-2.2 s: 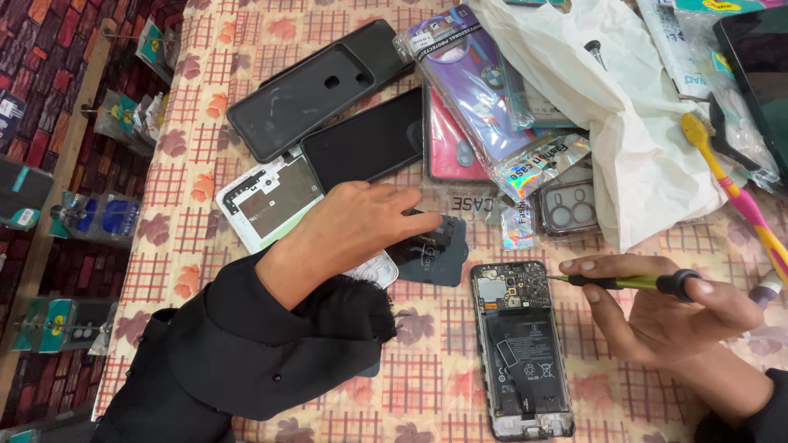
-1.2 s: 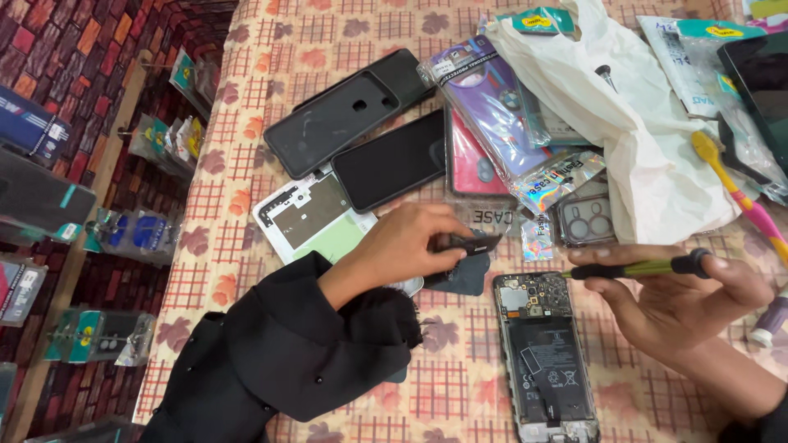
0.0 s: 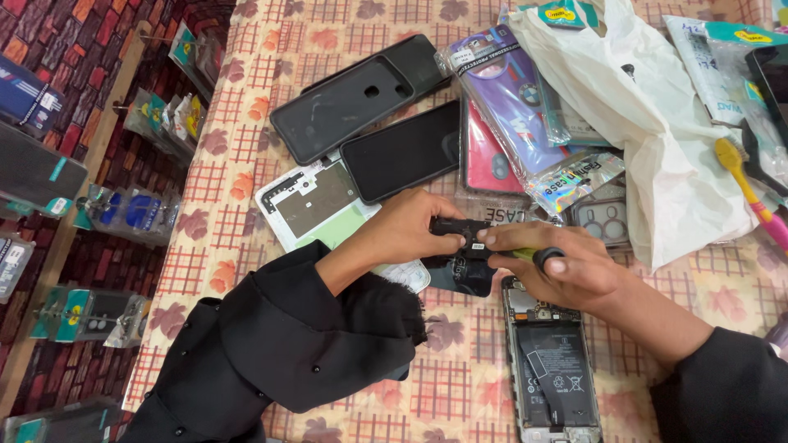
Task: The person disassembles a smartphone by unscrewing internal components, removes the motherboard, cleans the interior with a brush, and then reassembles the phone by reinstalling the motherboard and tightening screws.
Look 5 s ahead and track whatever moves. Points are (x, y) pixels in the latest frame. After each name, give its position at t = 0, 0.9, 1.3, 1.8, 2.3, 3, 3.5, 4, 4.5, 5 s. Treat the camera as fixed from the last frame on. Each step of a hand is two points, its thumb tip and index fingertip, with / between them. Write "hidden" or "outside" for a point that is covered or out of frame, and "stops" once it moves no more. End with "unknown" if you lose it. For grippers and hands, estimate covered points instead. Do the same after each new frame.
green and black screwdriver: (523, 253) (516, 240) (513, 258) (511, 255) (515, 258) (514, 246) (511, 265) (530, 263) (526, 267) (523, 270)
left hand: (457, 244)/(462, 228) (460, 247)/(463, 226) (462, 245)/(466, 225) (458, 247)/(463, 226) (459, 248)/(464, 228) (458, 251)/(463, 231) (473, 261)/(474, 244) (472, 249)/(471, 228) (472, 248)/(475, 218) (473, 249)/(474, 217)
right hand: (502, 257)/(535, 256) (510, 252)/(544, 240) (506, 273)/(533, 261) (505, 271)/(544, 257) (499, 267)/(544, 252) (506, 270)/(541, 244) (518, 264)/(537, 264) (531, 268)/(560, 269) (529, 271)/(555, 272) (526, 272)/(546, 273)

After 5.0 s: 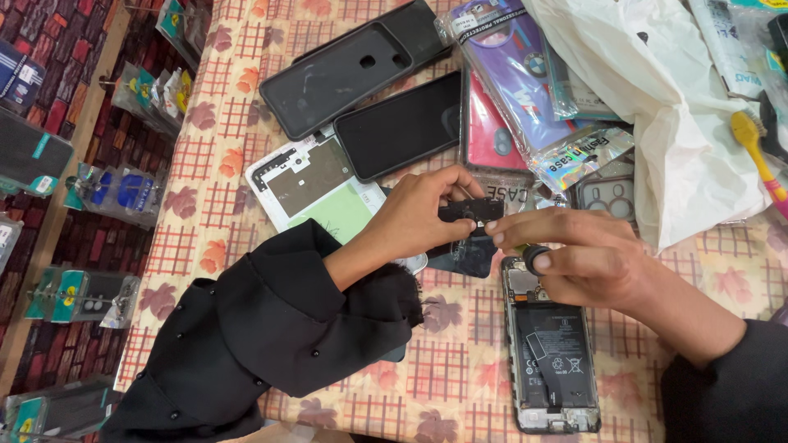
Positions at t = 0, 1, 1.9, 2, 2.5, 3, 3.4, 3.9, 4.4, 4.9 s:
green and black screwdriver: (523, 250) (518, 236) (521, 244) (508, 246) (519, 248) (543, 237) (611, 213) (566, 222) (553, 241) (548, 247)
left hand: (471, 229)/(473, 196) (470, 227)/(471, 185) (471, 223)/(467, 187) (468, 225)/(464, 190) (475, 216)/(472, 180) (477, 217)/(471, 180) (458, 212)/(488, 192) (463, 218)/(486, 182) (480, 225)/(476, 175) (478, 224)/(471, 178)
right hand: (527, 252)/(547, 253) (499, 248)/(551, 235) (513, 253)/(548, 251) (501, 263)/(528, 267) (511, 260)/(533, 255) (532, 239)/(576, 228) (585, 205)/(661, 212) (548, 233)/(608, 211) (524, 250)/(580, 233) (514, 251)/(565, 242)

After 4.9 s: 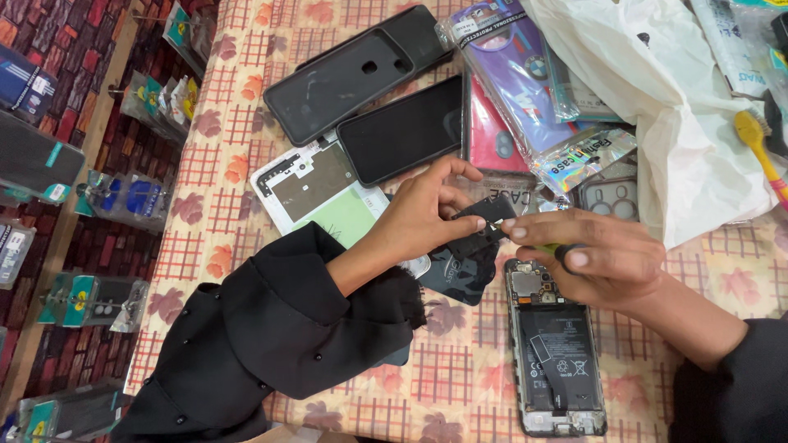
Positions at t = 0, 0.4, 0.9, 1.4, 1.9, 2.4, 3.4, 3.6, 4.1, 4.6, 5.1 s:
green and black screwdriver: (550, 249) (540, 254) (538, 239) (529, 236) (534, 239) (525, 237) (584, 263) (575, 250) (551, 238) (544, 234) (562, 235)
black plastic motherboard cover: (481, 225) (482, 224) (481, 220) (476, 224) (486, 225) (481, 226) (472, 235) (470, 236) (470, 231) (468, 227) (468, 211)
left hand: (482, 226)/(474, 180) (480, 228)/(472, 184) (482, 226)/(476, 187) (484, 227)/(470, 178) (484, 230)/(483, 172) (484, 230)/(490, 143) (462, 209)/(473, 180) (449, 234)/(465, 224) (451, 243)/(462, 224) (447, 238)/(459, 219) (462, 218)/(467, 205)
right hand: (517, 253)/(567, 243) (508, 258)/(547, 260) (517, 249)/(558, 242) (513, 256)/(545, 232) (507, 249)/(544, 243) (510, 247)/(542, 237) (550, 266)/(573, 247) (544, 245)/(586, 246) (525, 238)/(573, 239) (522, 238)/(565, 239) (530, 241)/(598, 234)

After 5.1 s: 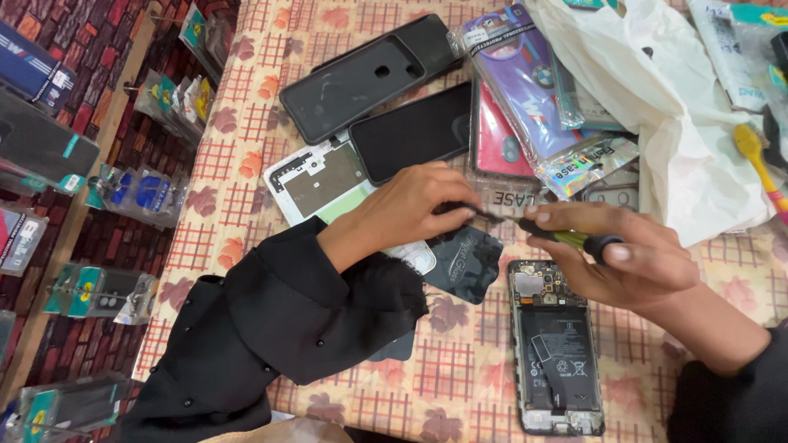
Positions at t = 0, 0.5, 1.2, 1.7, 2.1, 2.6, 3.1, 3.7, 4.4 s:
green and black screwdriver: (568, 236) (530, 247) (562, 215) (538, 217) (536, 217) (559, 240) (546, 232) (526, 261) (527, 262)
left hand: (469, 220)/(474, 207) (473, 207)/(475, 195) (480, 228)/(469, 209) (471, 223)/(472, 204) (473, 215)/(472, 198) (477, 206)/(476, 194) (481, 206)/(483, 196) (480, 208)/(477, 196) (482, 205)/(476, 190)
right hand: (536, 243)/(604, 235) (506, 247)/(547, 252) (536, 209)/(595, 217) (514, 211)/(555, 222) (514, 216)/(553, 218) (533, 243)/(584, 241) (522, 236)/(580, 233) (519, 271)/(505, 250) (533, 280)/(502, 237)

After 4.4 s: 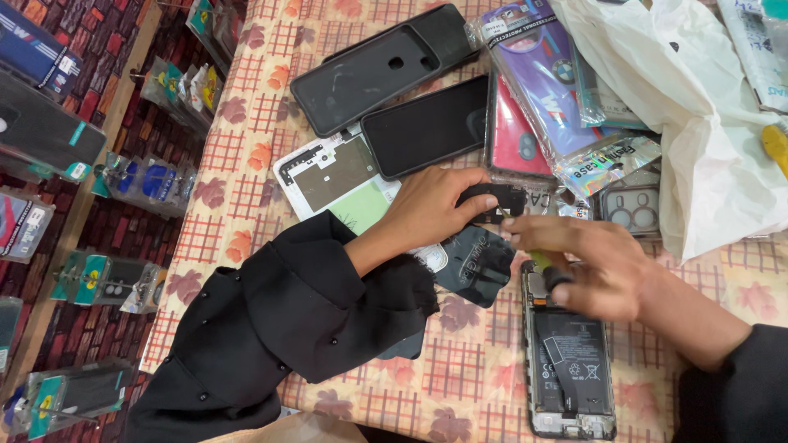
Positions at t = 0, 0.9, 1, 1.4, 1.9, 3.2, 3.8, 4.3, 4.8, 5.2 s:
green and black screwdriver: (542, 262) (602, 247) (635, 257) (634, 250) (576, 217) (560, 207) (561, 172) (625, 145) (677, 105) (686, 144)
black plastic motherboard cover: (496, 202) (497, 219) (505, 227) (502, 216) (496, 215) (499, 216) (501, 217) (518, 214) (493, 235) (475, 171)
left hand: (494, 203)/(489, 188) (488, 219)/(501, 208) (482, 224)/(507, 216) (479, 224)/(491, 215) (477, 219)/(484, 212) (477, 220)/(480, 216) (476, 222)/(482, 216) (495, 219)/(497, 209) (487, 222)/(501, 216) (466, 172)/(470, 152)
right hand: (546, 281)/(517, 236) (584, 268)/(569, 229) (595, 269)/(583, 234) (615, 261)/(596, 226) (545, 226)/(615, 204) (536, 220)/(594, 204) (533, 197)/(601, 151) (580, 176)/(685, 117) (657, 126)/(754, 58) (652, 180)/(669, 148)

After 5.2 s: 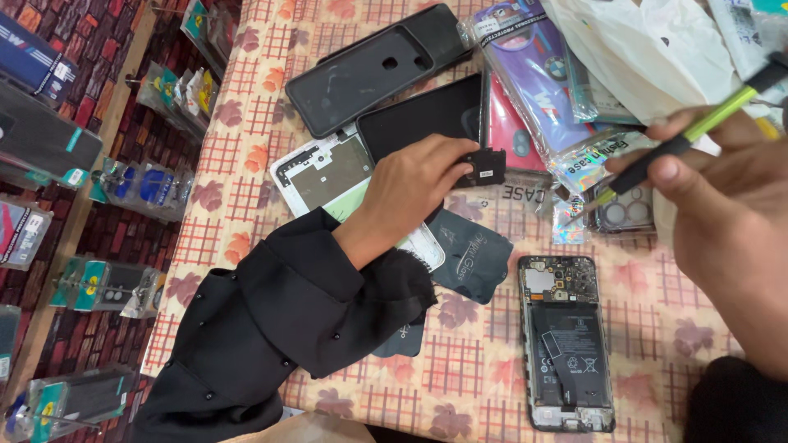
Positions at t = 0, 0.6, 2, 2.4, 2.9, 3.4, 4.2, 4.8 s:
green and black screwdriver: (689, 135) (691, 286) (582, 361) (626, 292) (610, 316) (603, 324) (591, 304) (608, 308)
left hand: (468, 169)/(473, 149) (541, 285)/(542, 238) (529, 347)/(543, 255) (536, 352)/(545, 257) (532, 351)/(561, 275) stops
right hand: (655, 172)/(672, 140) (655, 289)/(698, 267) (578, 343)/(550, 321) (610, 294)/(593, 270) (612, 321)/(580, 290) (605, 325)/(579, 293) (593, 311)/(582, 292) (584, 326)/(579, 293)

